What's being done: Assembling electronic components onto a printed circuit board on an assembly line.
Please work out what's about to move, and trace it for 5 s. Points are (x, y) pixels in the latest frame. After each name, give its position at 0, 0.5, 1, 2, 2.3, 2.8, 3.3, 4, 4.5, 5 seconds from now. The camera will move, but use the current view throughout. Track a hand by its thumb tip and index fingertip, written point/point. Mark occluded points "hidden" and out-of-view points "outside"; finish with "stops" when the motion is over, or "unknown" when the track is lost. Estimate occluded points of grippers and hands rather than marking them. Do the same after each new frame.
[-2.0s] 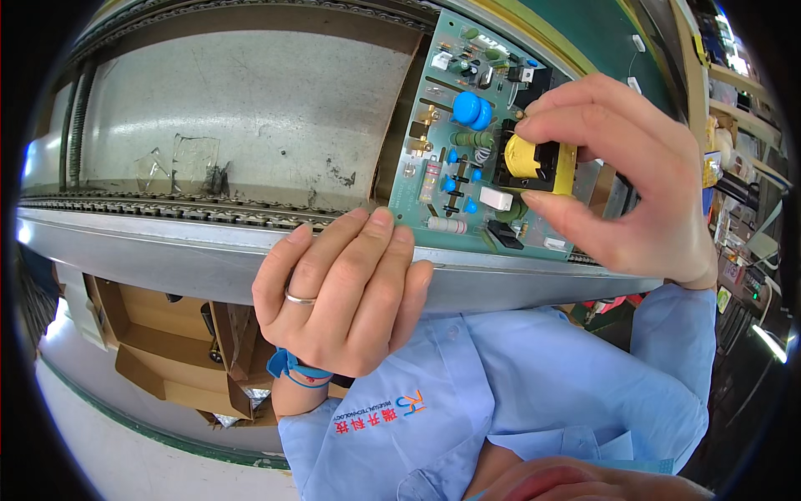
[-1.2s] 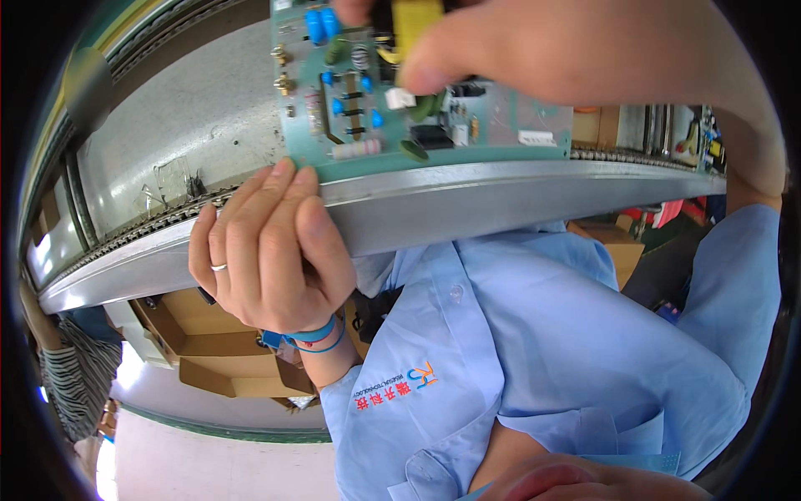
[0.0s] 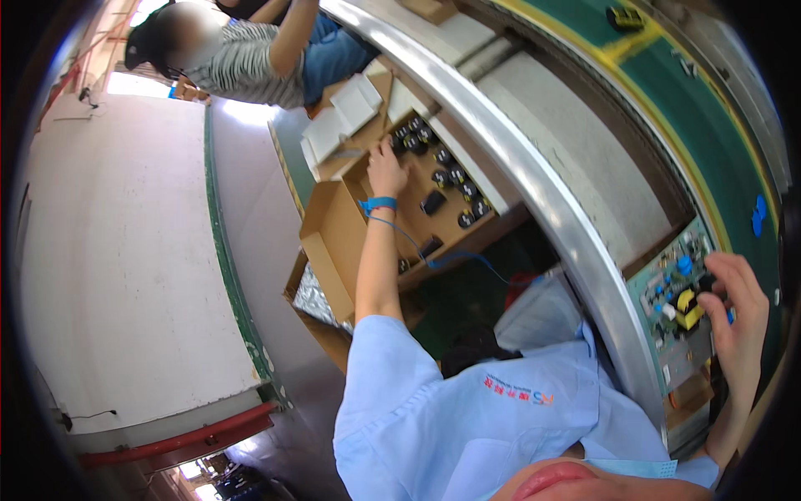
large black cylindrical capacitor: hidden hidden hidden (694, 350) (725, 343) (703, 340) (692, 338) (688, 329) stops
large black cylindrical capacitor: hidden hidden hidden (639, 338) (576, 343) (535, 358) (549, 343) (581, 361) (662, 332) (667, 332)
large black cylindrical capacitor: hidden hidden hidden (616, 413) (559, 395) (565, 408) (562, 404) (585, 418) (596, 405) (605, 391)
left hand: (408, 165)/(387, 137) (435, 152)/(409, 133) (431, 173)/(416, 161) (652, 381)/(659, 385) (601, 346)/(609, 367) (597, 383)/(608, 369) (600, 362)/(608, 371) (628, 370)/(626, 399) (587, 432)/(626, 398) (605, 382)/(624, 375)
right hand: (713, 300)/(715, 264) (707, 265)/(709, 236) (719, 300)/(724, 272) (686, 411)/(709, 369) (733, 386)/(744, 342) (722, 378)/(732, 346) (700, 378)/(720, 360) (671, 412)/(704, 383) (683, 379)/(697, 360) (682, 378)/(695, 358)

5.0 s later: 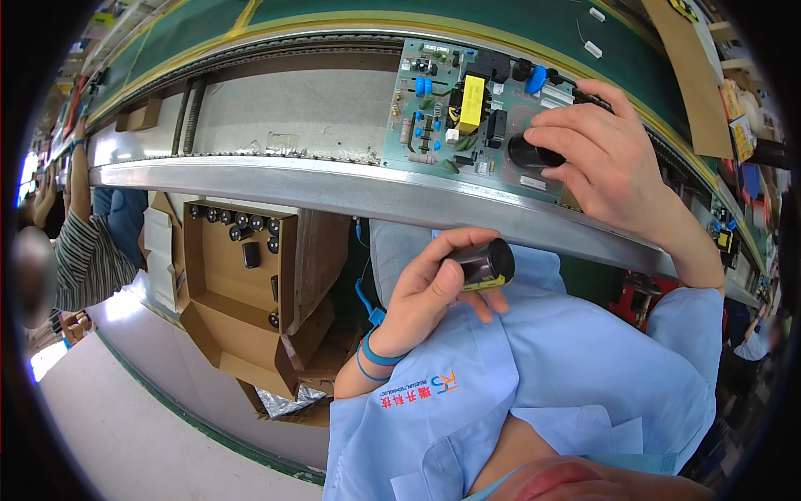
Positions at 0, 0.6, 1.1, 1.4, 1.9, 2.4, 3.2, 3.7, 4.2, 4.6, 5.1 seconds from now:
green printed circuit board: (482, 113) (482, 113) (482, 113) (482, 113) (482, 113) (482, 113) (677, 181) (703, 206) (717, 232) (723, 239) (750, 248)
large black cylindrical capacitor: (534, 150) (521, 156) (505, 157) (505, 157) (505, 157) (505, 157) hidden hidden hidden hidden hidden
large black cylindrical capacitor: (481, 266) (484, 252) (584, 191) (573, 170) (563, 169) (599, 174) hidden hidden hidden hidden hidden
left hand: (450, 265)/(489, 231) (448, 254)/(491, 232) (497, 243)/(470, 160) (378, 168)/(341, 131) (391, 177)/(366, 139) (415, 178)/(430, 155) (354, 90)/(348, 75) (323, 98)/(314, 84) (326, 104)/(318, 92) (326, 109)/(317, 96) (368, 85)/(369, 65)
right hand: (561, 169)/(544, 139) (551, 185)/(535, 138) (594, 222)/(589, 182) (588, 196)/(588, 157) (579, 193)/(579, 150) (535, 268)/(512, 245) (636, 189)/(637, 188) (663, 201)/(663, 203) (686, 231)/(684, 229) (702, 236)/(703, 233) (662, 103)/(660, 83)

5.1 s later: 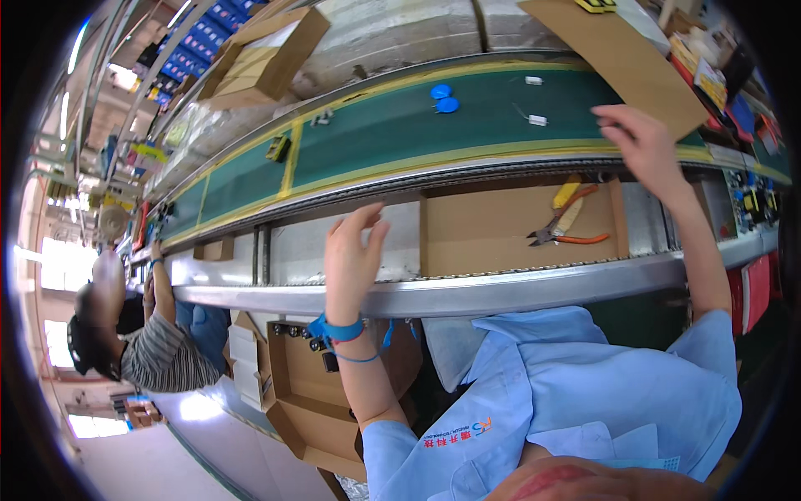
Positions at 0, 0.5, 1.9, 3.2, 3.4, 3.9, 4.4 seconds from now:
small white ceramic resistor: (537, 120) hidden (409, 120) (394, 130) (394, 129) (394, 137) (409, 132)
left hand: (383, 225)/(380, 209) (471, 145)/(465, 145) (388, 132)/(394, 136) (378, 138)/(389, 139) (378, 138)/(388, 135) (383, 141)/(386, 147) (389, 137)/(389, 144)
right hand: (611, 130)/(602, 112) (500, 131)/(493, 127) (403, 121)/(400, 116) (397, 122)/(396, 119) (399, 122)/(397, 118) (402, 138)/(389, 133) (415, 138)/(405, 127)

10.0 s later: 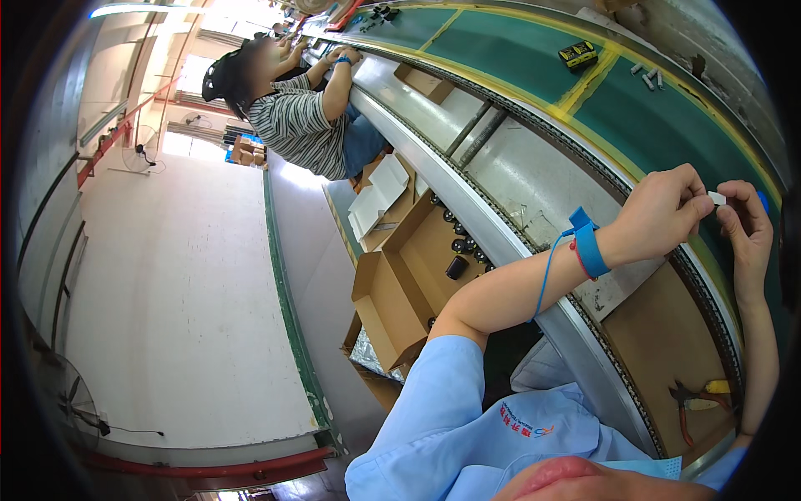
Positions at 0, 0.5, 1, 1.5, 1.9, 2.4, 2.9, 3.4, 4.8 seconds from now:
small white ceramic resistor: (717, 198) (720, 194) (717, 201) (723, 191) (723, 190) (720, 192) (722, 189) (724, 182) (733, 180)
left hand: (706, 203)/(695, 203) (709, 196)/(701, 204) (706, 200)/(701, 211) (699, 192)/(697, 206) (707, 180)/(697, 197) (706, 188)/(699, 203) (707, 196)/(700, 188) (704, 201)/(704, 187) (706, 208)/(710, 184)
right hand: (721, 206)/(720, 191) (730, 204)/(721, 185) (727, 203)/(713, 191) (731, 194)/(717, 183) (734, 190)/(720, 176) (729, 201)/(717, 180) (724, 198)/(717, 176) (725, 190)/(718, 169) (740, 186)/(731, 164)

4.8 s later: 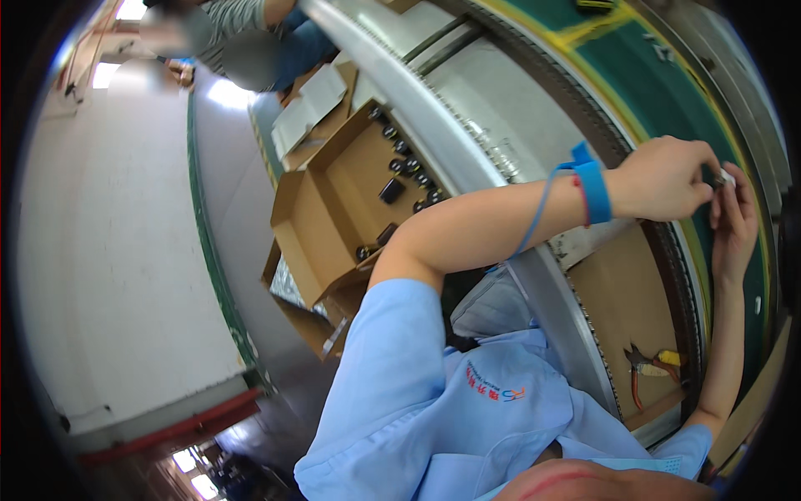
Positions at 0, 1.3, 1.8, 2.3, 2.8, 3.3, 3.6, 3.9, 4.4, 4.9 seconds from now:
small white ceramic resistor: (727, 178) (724, 170) (720, 158) (718, 160) (716, 158) (709, 161) (709, 163) (711, 156) (705, 168) (703, 168)
large black cylindrical capacitor: hidden (337, 152) (377, 160) stops
large black cylindrical capacitor: (387, 234) (387, 234) (387, 234) (387, 234) (392, 227) (379, 185) (390, 185) stops
large black cylindrical capacitor: (364, 253) (364, 253) (364, 253) (364, 253) (364, 253) (364, 253) (364, 247) (364, 241) (371, 248) (399, 205)
left hand: (702, 192)/(707, 171) (352, 156)/(338, 141) (373, 165)/(359, 155) (404, 191)/(395, 175) (389, 237)/(388, 223) (384, 193)/(372, 185) (389, 187)/(379, 173) (373, 245)/(366, 238) (389, 239)/(377, 241) (402, 199)/(400, 200)
right hand: (728, 186)/(722, 163) (726, 177)/(725, 154) (724, 164)/(721, 145) (722, 165)/(719, 146) (721, 164)/(718, 142) (713, 163)/(709, 147) (713, 164)/(710, 147) (714, 159)/(711, 148) (708, 171)/(708, 160) (705, 173)/(706, 161)

